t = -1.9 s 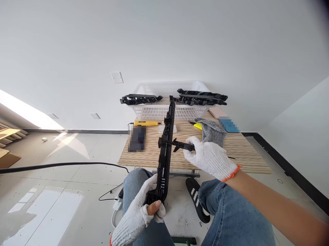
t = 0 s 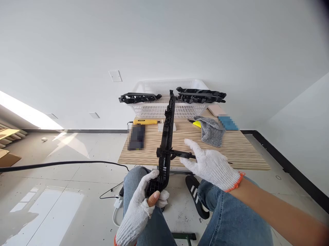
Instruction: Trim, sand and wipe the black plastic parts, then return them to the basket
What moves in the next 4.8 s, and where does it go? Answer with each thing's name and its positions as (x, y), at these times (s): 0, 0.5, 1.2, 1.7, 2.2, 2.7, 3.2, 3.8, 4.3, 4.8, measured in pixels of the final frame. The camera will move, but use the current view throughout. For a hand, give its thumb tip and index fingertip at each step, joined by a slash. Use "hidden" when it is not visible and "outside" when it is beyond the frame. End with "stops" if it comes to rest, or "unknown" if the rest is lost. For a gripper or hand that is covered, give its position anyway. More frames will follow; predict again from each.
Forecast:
long black plastic part: (167, 141) (166, 141) (167, 141) (173, 162) (163, 157) (164, 141) (168, 119) (175, 118) stops
black caliper: (186, 155) (185, 161) (182, 180) (191, 206) (186, 193) (188, 175) (192, 143) (198, 140) (195, 142) (196, 145)
left hand: (158, 189)/(158, 173) (161, 184)/(153, 173) (162, 182)/(149, 173) (165, 222)/(149, 197) (164, 214)/(149, 193) (173, 184)/(162, 178) (178, 159)/(171, 154) (177, 161)/(171, 157) stops
right hand: (183, 157)/(188, 141) (188, 161)/(184, 150) (192, 189)/(188, 183) (213, 221)/(199, 209) (221, 219)/(206, 209) (195, 187)/(190, 190) (198, 143)/(195, 147) (202, 135)/(211, 148) (207, 138)/(201, 140) (199, 135)/(204, 132)

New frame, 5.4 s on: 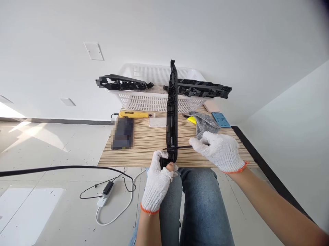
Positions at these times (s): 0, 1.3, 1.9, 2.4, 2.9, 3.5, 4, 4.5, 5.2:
long black plastic part: (172, 114) (172, 116) (172, 115) (173, 116) (170, 133) (171, 145) (172, 146) (172, 146) (170, 151)
black caliper: (190, 147) (192, 142) (192, 120) (193, 123) (191, 139) (193, 134) (191, 132) (192, 121) (188, 107)
left hand: (173, 161)/(167, 160) (171, 156)/(163, 149) (173, 155)/(166, 152) (172, 156)/(168, 152) (174, 159)/(171, 151) stops
right hand: (191, 138)/(206, 148) (194, 134)/(208, 144) (204, 113)/(198, 106) (199, 113)/(203, 116) (195, 128)/(200, 135) (196, 126)/(205, 136) (193, 122)/(201, 122) (196, 121)/(202, 126) (198, 101)/(197, 102)

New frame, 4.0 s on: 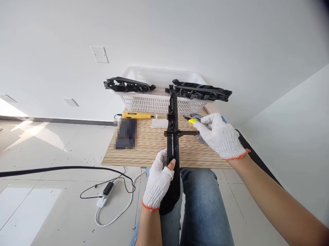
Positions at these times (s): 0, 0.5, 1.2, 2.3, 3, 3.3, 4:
long black plastic part: (173, 146) (173, 146) (172, 150) (171, 145) (172, 143) (169, 144) (161, 144)
black caliper: (192, 133) (193, 122) (189, 110) (224, 127) (208, 131) (192, 129) (192, 136)
left hand: (176, 158)/(175, 153) (175, 158)/(175, 152) (174, 159)/(174, 152) (172, 156)/(169, 149) (172, 155)/(171, 148) unknown
right hand: (195, 123)/(202, 123) (197, 122)/(203, 127) (200, 103)/(198, 104) (222, 121)/(207, 132) (214, 127)/(199, 141) (202, 127)/(193, 139) (197, 143)/(193, 136)

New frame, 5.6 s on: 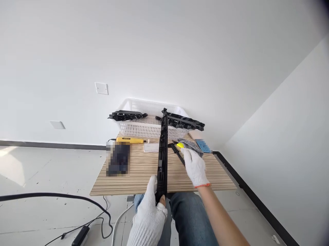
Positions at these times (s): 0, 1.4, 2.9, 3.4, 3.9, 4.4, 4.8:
long black plastic part: (162, 161) (169, 138) (170, 131) (170, 132) (171, 131) (166, 131) (165, 130)
yellow and black utility knife: (180, 146) (185, 148) (209, 148) (182, 166) (183, 167) (183, 167) (181, 170)
gray cloth: (191, 145) (202, 148) (197, 155) stops
left hand: (161, 196)/(151, 176) (180, 169)/(168, 163) (170, 169)/(163, 164) (169, 170)/(161, 163) (169, 172)/(161, 163) (164, 173)/(159, 162) (164, 173)/(158, 162)
right hand: (184, 151)/(179, 150) (186, 151)/(188, 149) (197, 148)/(199, 144) (180, 170)/(175, 165) (182, 169)/(180, 172) (181, 171)/(181, 176) (180, 171)/(182, 176)

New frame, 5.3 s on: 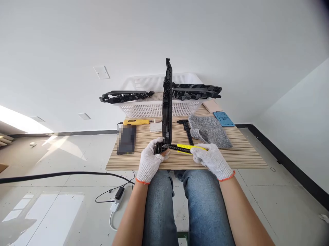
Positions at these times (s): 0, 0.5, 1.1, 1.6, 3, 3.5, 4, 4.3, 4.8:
long black plastic part: (168, 106) (167, 106) (167, 108) (167, 104) (164, 107) (158, 106) (161, 103) (162, 103) (165, 102)

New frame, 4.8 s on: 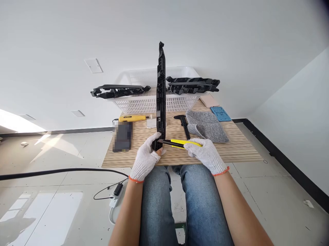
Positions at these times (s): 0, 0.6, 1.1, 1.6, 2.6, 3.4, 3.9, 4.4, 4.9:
yellow and black utility knife: (183, 143) (186, 139) (182, 147) (178, 150) (186, 140) (183, 145) (185, 144) (186, 141) (182, 146)
left hand: (165, 149)/(160, 133) (165, 144)/(159, 139) (147, 134)/(158, 137) (147, 135)/(159, 137) (154, 140)/(158, 138) (153, 138)/(157, 137) (151, 138)/(155, 138) (150, 138)/(155, 138) (147, 136)/(155, 135)

